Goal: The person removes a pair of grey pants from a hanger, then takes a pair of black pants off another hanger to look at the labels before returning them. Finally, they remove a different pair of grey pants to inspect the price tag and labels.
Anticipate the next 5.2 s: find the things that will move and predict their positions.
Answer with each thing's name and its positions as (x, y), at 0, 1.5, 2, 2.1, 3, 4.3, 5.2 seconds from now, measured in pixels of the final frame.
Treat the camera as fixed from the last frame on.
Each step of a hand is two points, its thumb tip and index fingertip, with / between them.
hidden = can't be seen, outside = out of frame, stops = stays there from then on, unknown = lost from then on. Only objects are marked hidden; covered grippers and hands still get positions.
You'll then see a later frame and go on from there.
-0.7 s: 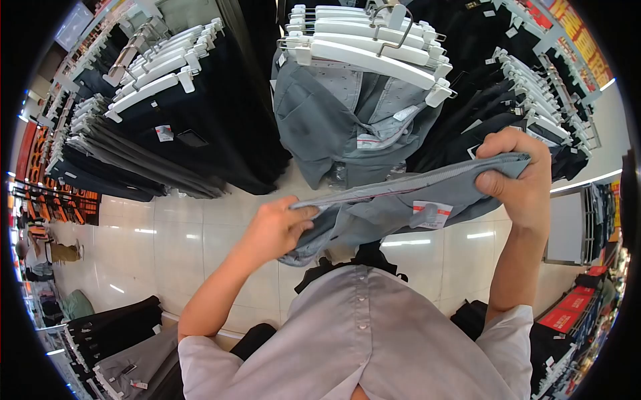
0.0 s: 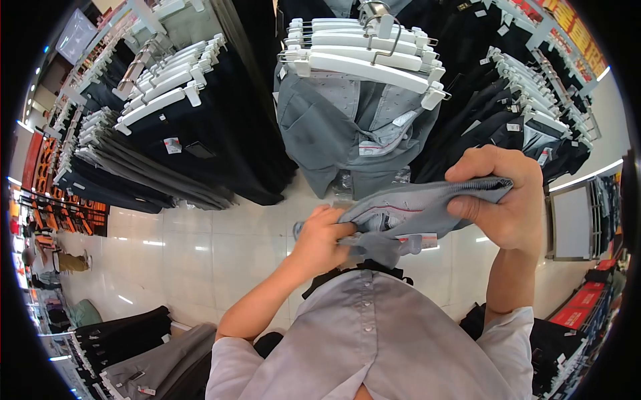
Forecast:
grey pants: (396, 215) (447, 166) (436, 143) (432, 141) (389, 146) (359, 136) (372, 152)
white clip hanger: (366, 70) (366, 70) (366, 70) (366, 70) (364, 77) (360, 69) (358, 86)
left hand: (353, 245)/(351, 232) (421, 170)/(421, 162) (417, 148)/(416, 141) (415, 146)/(411, 139) (386, 139)/(385, 134) (395, 122)/(398, 114) (342, 144)/(340, 134)
right hand: (449, 208)/(452, 178) (473, 155)/(477, 143) (468, 134)/(465, 112) (466, 123)/(464, 102) (433, 105)/(434, 97) (414, 109)/(406, 72) (422, 111)/(407, 93)

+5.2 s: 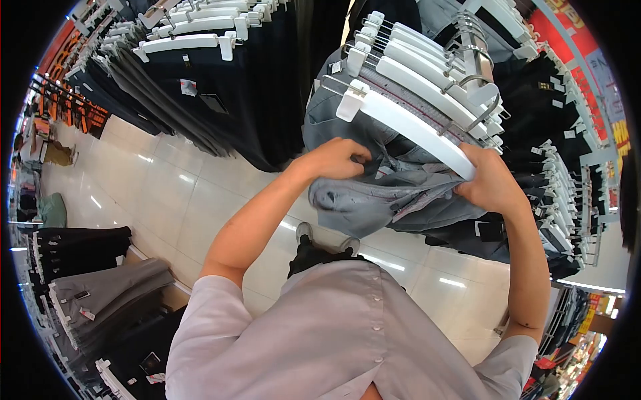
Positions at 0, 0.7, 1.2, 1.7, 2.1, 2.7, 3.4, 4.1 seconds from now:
grey pants: (391, 198) (394, 198) (374, 183) (378, 175) (377, 182) (356, 182) (398, 184) (446, 186)
white clip hanger: (413, 127) (413, 124) (409, 120) (414, 121) (415, 124) (397, 125) (436, 131) (453, 141)
left hand: (363, 171)/(366, 156) (344, 202)/(348, 184) (326, 118)/(326, 98) (330, 115)/(325, 71) (330, 115)/(326, 76) (318, 126)/(315, 124) (324, 106)/(322, 88) (441, 233)/(447, 233)
right hand: (462, 189)/(457, 163) (461, 180)/(456, 156) (455, 180)/(454, 154) (462, 167)/(465, 135) (378, 111)/(384, 86) (339, 108)/(345, 90) (373, 117)/(382, 97) (473, 254)/(476, 253)

